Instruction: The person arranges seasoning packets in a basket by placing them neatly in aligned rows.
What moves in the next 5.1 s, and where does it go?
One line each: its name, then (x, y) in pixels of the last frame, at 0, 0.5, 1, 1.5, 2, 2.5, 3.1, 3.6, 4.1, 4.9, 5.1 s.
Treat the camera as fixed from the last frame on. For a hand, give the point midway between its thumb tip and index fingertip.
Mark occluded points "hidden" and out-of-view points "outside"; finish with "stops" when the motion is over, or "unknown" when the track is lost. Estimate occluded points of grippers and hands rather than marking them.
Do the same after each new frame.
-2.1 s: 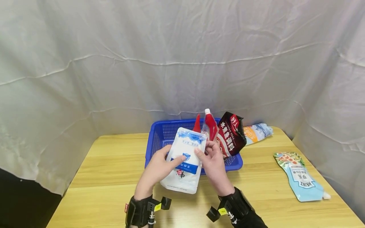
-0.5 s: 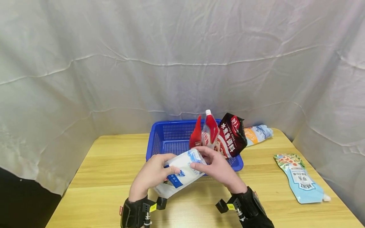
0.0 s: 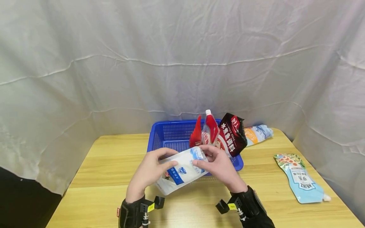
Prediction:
white sea salt pouch with blue band: (181, 170) (182, 157) (182, 151) (179, 152) (178, 155) (182, 165) (181, 167) (180, 156) (184, 146) (183, 149) (185, 150)
left hand: (179, 158) (163, 142) (168, 145) (167, 146) (168, 149) (175, 157) (176, 158) (168, 144) (175, 148) stops
right hand: (196, 155) (205, 146) (207, 144) (204, 146) (201, 147) (194, 160) (191, 166) (192, 158) (194, 151) (191, 153) (194, 150)

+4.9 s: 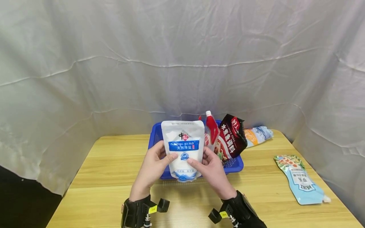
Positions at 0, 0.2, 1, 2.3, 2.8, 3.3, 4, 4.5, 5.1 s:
white sea salt pouch with blue band: (184, 149) (185, 151) (190, 162) (177, 137) (178, 141) (183, 143) (183, 141) (186, 146) (186, 146)
left hand: (177, 148) (177, 149) (182, 156) (152, 145) (153, 150) stops
right hand: (192, 154) (194, 151) (197, 160) (185, 134) (185, 138) (189, 139) (188, 137) (192, 137) (239, 134)

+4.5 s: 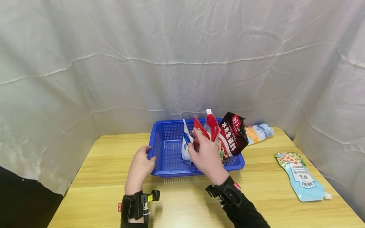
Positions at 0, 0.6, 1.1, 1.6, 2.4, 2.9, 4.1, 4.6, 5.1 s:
light blue salt pouch with orange band: (257, 133) (257, 133) (257, 133) (257, 133) (257, 132) (257, 132) (261, 137) (267, 140) hidden
right hand: (193, 136) (241, 132) (269, 137) (271, 134) (257, 138) (260, 139) (270, 139) (278, 137) unknown

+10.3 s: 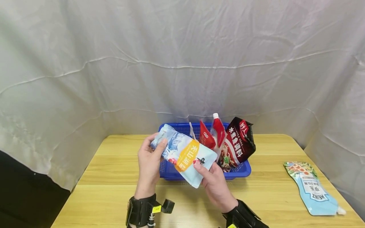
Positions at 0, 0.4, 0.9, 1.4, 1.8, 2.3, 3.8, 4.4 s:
light blue salt pouch with orange band: (184, 155) (187, 155) (189, 155) (195, 155) (193, 162) (192, 163) (194, 150) (200, 151)
left hand: (164, 137) (166, 137) (166, 141) (165, 141) (176, 150) (178, 152) (179, 146) (181, 153)
right hand: (197, 160) (198, 160) (201, 158) (209, 154) (208, 160) (207, 160) (207, 152) (212, 150)

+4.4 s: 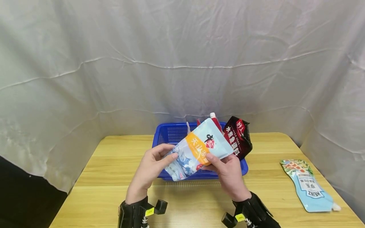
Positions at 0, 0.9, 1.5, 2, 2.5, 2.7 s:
light blue salt pouch with orange band: (197, 150) (192, 165) (193, 168) (195, 174) (190, 165) hidden
left hand: (178, 152) (187, 164) (189, 167) (190, 171) (185, 163) unknown
right hand: (210, 149) (204, 160) (207, 154) (203, 163) (198, 155) unknown

